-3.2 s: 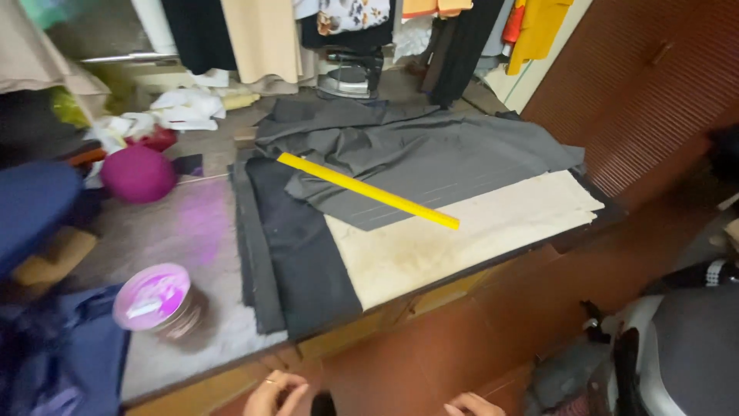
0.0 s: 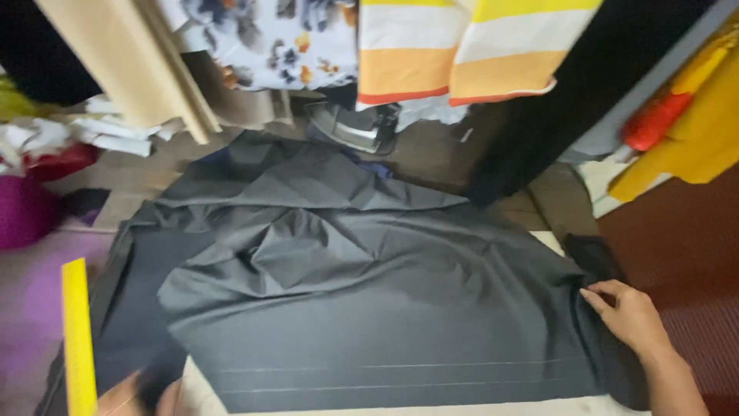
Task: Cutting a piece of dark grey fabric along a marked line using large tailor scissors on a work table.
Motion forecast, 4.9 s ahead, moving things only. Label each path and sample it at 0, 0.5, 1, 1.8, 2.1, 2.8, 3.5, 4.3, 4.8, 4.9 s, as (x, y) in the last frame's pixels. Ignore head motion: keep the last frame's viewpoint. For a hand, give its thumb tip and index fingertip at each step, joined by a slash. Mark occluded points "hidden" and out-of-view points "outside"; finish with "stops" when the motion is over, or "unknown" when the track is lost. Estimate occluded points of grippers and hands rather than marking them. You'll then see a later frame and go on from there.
dark grey fabric with chalk lines: (381, 283) (380, 287) (359, 283) (326, 278) (332, 280) (300, 278) (265, 275) (272, 295) (274, 316) (275, 321)
green-handled tailor scissors: hidden hidden (491, 233) (489, 242) (546, 277) (525, 281) (508, 368) (519, 382) outside outside
right hand: (585, 295)/(588, 296) (564, 298)/(567, 300) (522, 309)/(522, 304) (526, 270)/(519, 252) (554, 304)/(577, 293) (531, 312)/(553, 303) (490, 410)/(501, 378) (517, 397)/(527, 399) outside outside

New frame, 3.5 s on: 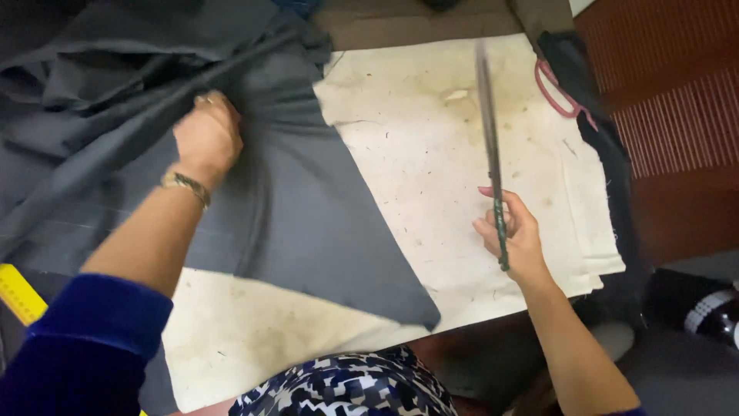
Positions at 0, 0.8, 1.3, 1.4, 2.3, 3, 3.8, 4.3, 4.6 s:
dark grey fabric with chalk lines: (196, 144) (205, 155) (216, 179) (219, 184) (242, 192) (264, 198) stops
green-handled tailor scissors: (494, 173) (500, 189) (533, 258) (534, 261) (540, 296) (510, 287) (497, 286) stops
left hand: (232, 117)/(219, 112) (452, 299)/(451, 279) (431, 285)/(416, 266) (440, 287)/(426, 267) (448, 291)/(442, 274) (427, 297)/(417, 277) (423, 295)/(413, 277) stops
right hand: (472, 221)/(481, 191) (495, 206)/(503, 207) (535, 263)/(539, 274) (540, 266)/(532, 278) (549, 297)/(539, 309) (514, 291)/(521, 297) (504, 291)/(518, 301) (506, 288)/(520, 294) (507, 287)/(521, 293)

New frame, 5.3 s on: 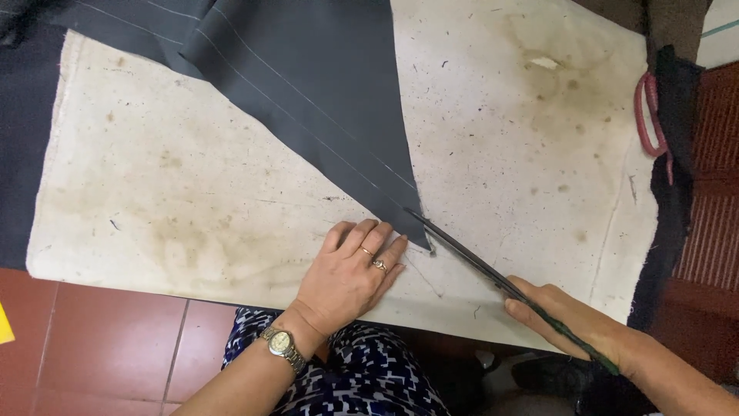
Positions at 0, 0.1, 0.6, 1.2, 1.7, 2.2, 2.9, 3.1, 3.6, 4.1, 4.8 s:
green-handled tailor scissors: (509, 289) (509, 289) (510, 289) (494, 279) (495, 280) (479, 265) (482, 263) (482, 262) (483, 260) (462, 245) (464, 247)
left hand: (404, 262)/(404, 237) (404, 262)/(403, 237) (403, 262)/(402, 237) (403, 263)/(402, 236) (404, 263)/(401, 237) (405, 262)/(402, 235) (358, 227)/(354, 195) (358, 228)/(354, 196) (356, 226)/(354, 194) (356, 225)/(350, 191) (354, 223)/(348, 189)
right hand: (504, 303)/(516, 322) (504, 303)/(515, 321) (502, 304)/(508, 319) (487, 293)/(483, 306) (488, 293)/(500, 310) (471, 278)/(457, 290) (475, 274)/(451, 271) (476, 274)/(448, 263) (478, 274)/(474, 279) (451, 256)/(421, 249) (454, 259)/(430, 249)

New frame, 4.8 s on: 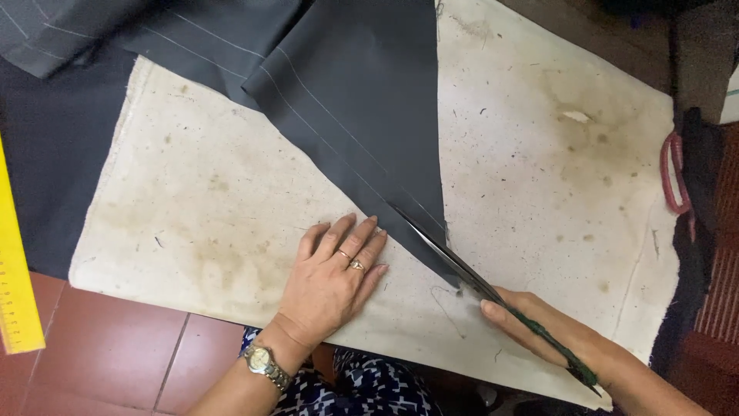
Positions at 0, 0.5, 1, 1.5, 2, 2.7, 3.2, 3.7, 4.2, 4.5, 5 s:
green-handled tailor scissors: (492, 296) (478, 281) (476, 279) (465, 266) (459, 260) (453, 254) (447, 249) (426, 227) (428, 229) (418, 219) (410, 211)
left hand: (386, 263)/(384, 230) (350, 218)/(351, 189) (350, 216)/(350, 188) (346, 213)/(343, 186) (345, 212)/(342, 185) (318, 174)/(316, 149) (316, 172)/(316, 147) (311, 169)/(306, 140) (309, 166)/(302, 139) (308, 166)/(299, 137) (307, 166)/(297, 135)
right hand: (483, 308)/(455, 293) (469, 287)/(436, 284) (466, 286)/(465, 311) (458, 274)/(449, 271) (447, 269)/(434, 287) (443, 262)/(438, 287) (434, 259)/(444, 282) (409, 230)/(393, 229) (416, 236)/(426, 256) (403, 221)/(415, 255) (394, 217)/(400, 247)

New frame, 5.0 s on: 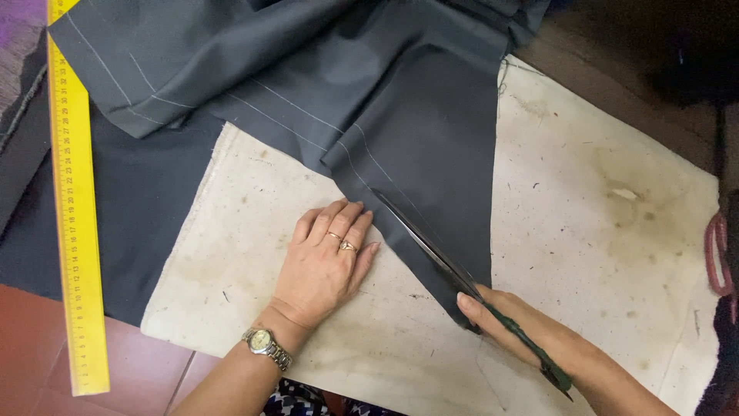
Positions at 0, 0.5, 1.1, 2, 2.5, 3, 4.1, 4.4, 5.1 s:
dark grey fabric with chalk lines: (346, 95) (346, 95) (341, 85) (353, 156) (388, 206) stops
green-handled tailor scissors: (471, 291) (472, 292) (511, 229) (665, 347) outside (602, 405) (580, 385) (581, 383) (585, 387)
left hand: (378, 242)/(370, 212) (377, 241)/(370, 212) (423, 283)/(402, 253) outside (442, 355)/(438, 331) (477, 401)/(493, 381) (467, 387)/(469, 353) stops
right hand: (457, 298)/(457, 323) (458, 296)/(482, 322) (485, 246)/(509, 245) (638, 368)/(659, 373) outside outside/(592, 392) (591, 408)/(570, 385) (592, 407)/(567, 371) (581, 405)/(598, 415)

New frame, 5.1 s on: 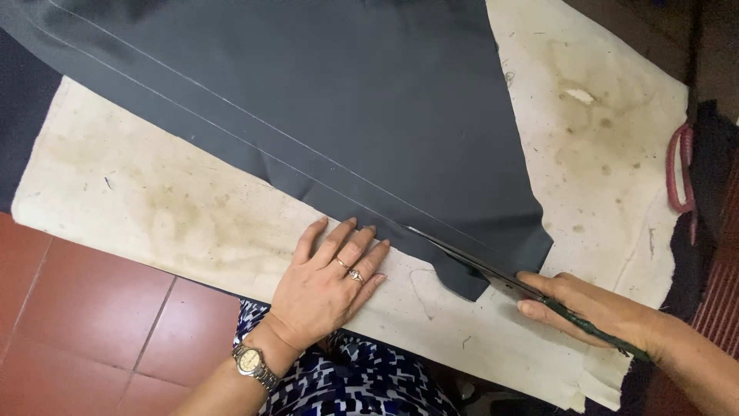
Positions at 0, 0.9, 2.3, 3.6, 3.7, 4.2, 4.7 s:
green-handled tailor scissors: (524, 290) (525, 289) (498, 280) (480, 270) (480, 269) (483, 269) (456, 256)
left hand: (385, 276)/(387, 240) (390, 278)/(380, 246) (386, 279)/(379, 245) (334, 255)/(330, 218) stops
right hand: (517, 307)/(535, 317) (517, 307)/(536, 315) (500, 298)/(470, 278) (475, 286)/(459, 295) (472, 285)/(460, 295) (474, 284)/(484, 299) (450, 271)/(449, 293)

